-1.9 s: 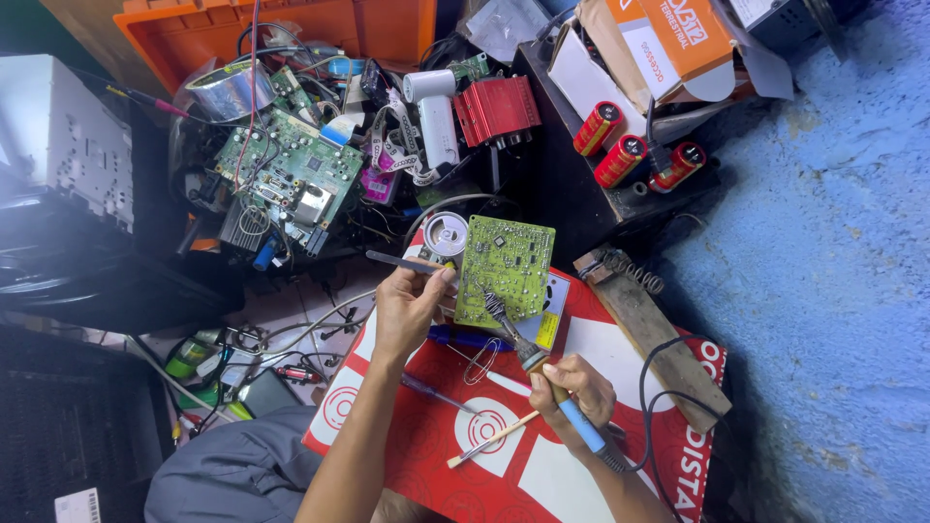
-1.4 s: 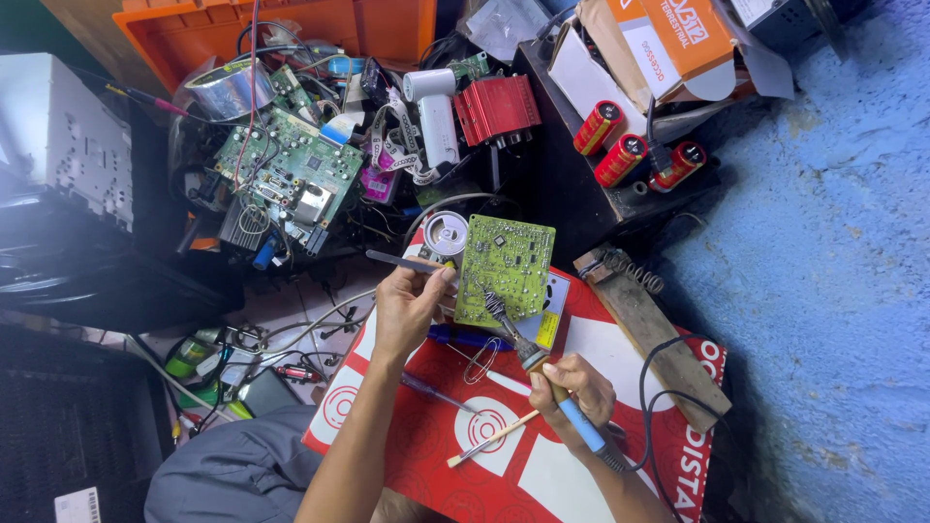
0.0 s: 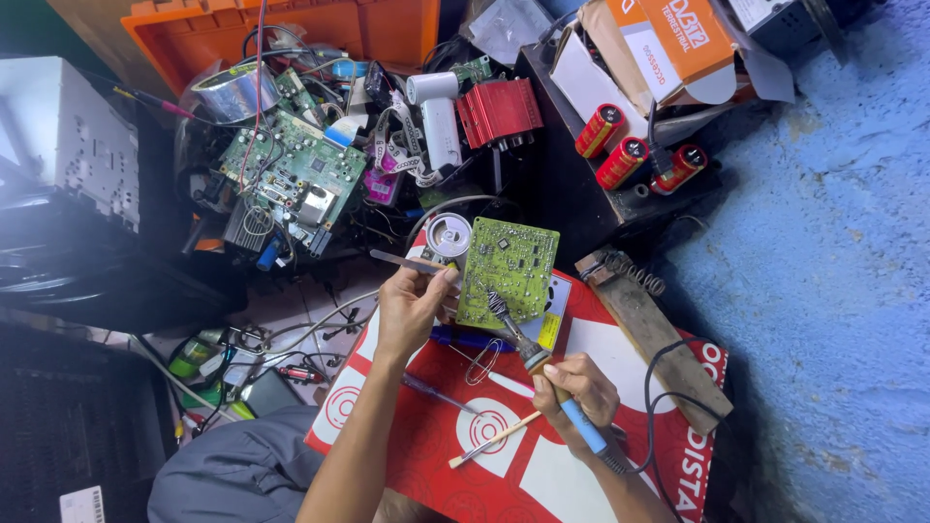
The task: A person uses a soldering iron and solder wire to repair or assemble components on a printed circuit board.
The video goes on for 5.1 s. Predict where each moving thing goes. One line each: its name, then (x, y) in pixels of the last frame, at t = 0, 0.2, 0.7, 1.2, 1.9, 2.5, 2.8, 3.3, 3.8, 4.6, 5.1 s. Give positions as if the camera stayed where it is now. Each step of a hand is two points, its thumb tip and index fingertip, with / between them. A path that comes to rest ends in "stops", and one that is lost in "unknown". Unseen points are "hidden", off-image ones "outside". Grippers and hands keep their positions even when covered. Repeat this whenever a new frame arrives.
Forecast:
right hand: (538, 379)/(546, 376) (537, 379)/(547, 377) (537, 377)/(545, 374) (547, 375)/(568, 364) (545, 380)/(546, 371) (550, 390)/(545, 387) (549, 391)/(543, 387) (546, 391)/(540, 386) (545, 394)/(537, 388) stops

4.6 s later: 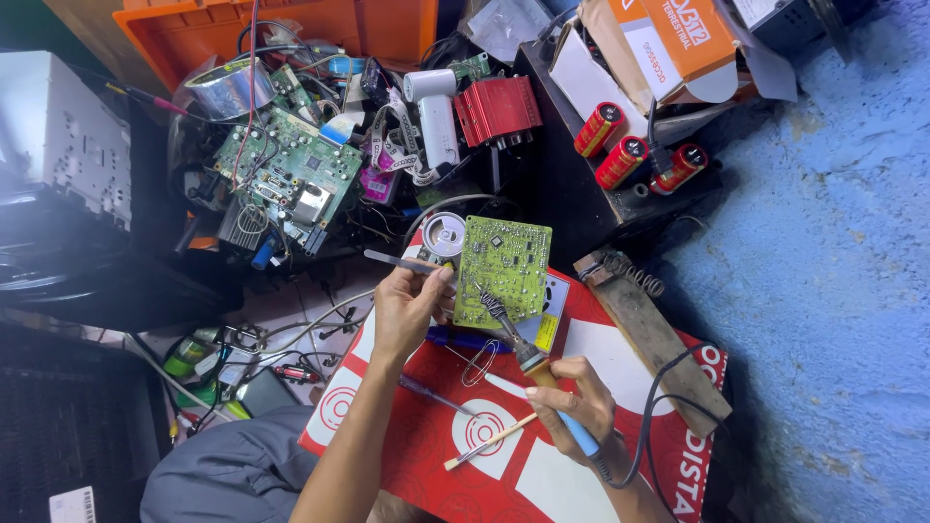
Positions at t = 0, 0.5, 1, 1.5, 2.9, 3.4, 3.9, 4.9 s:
blue-handled soldering iron: (543, 376) (543, 374) (541, 373) (542, 374) (541, 373) (556, 367) (566, 292) (572, 250)
right hand: (536, 396)/(529, 391) (537, 397)/(528, 388) (544, 402)/(529, 386) (544, 399)/(529, 383) (542, 399)/(528, 385) (555, 400)/(546, 381) (569, 315)/(563, 305) (573, 264)/(581, 254)

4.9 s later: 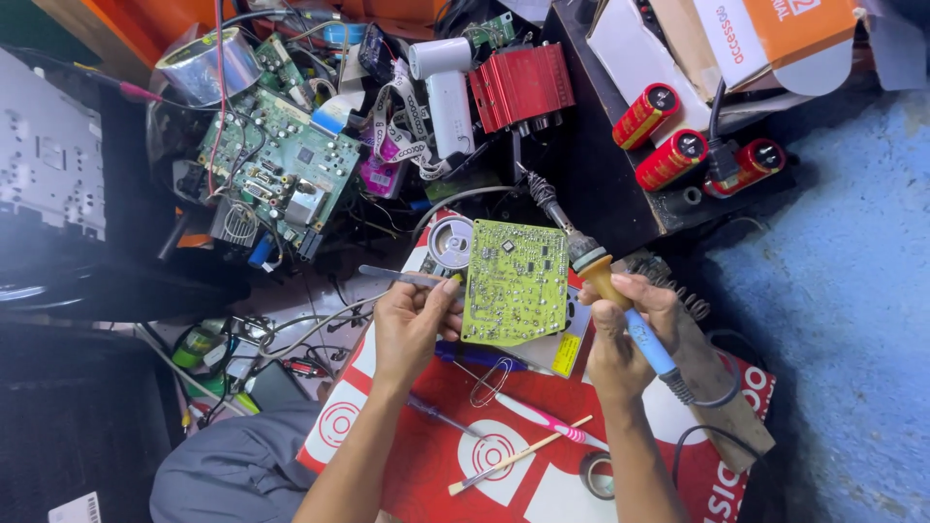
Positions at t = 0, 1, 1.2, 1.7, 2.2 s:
blue-handled soldering iron: (602, 278) (608, 330) (615, 315) (619, 315) (611, 322)
right hand: (602, 296)/(612, 283) (631, 333)/(625, 324) (651, 309)/(635, 313) (650, 311)/(631, 315) (631, 319)/(629, 319)

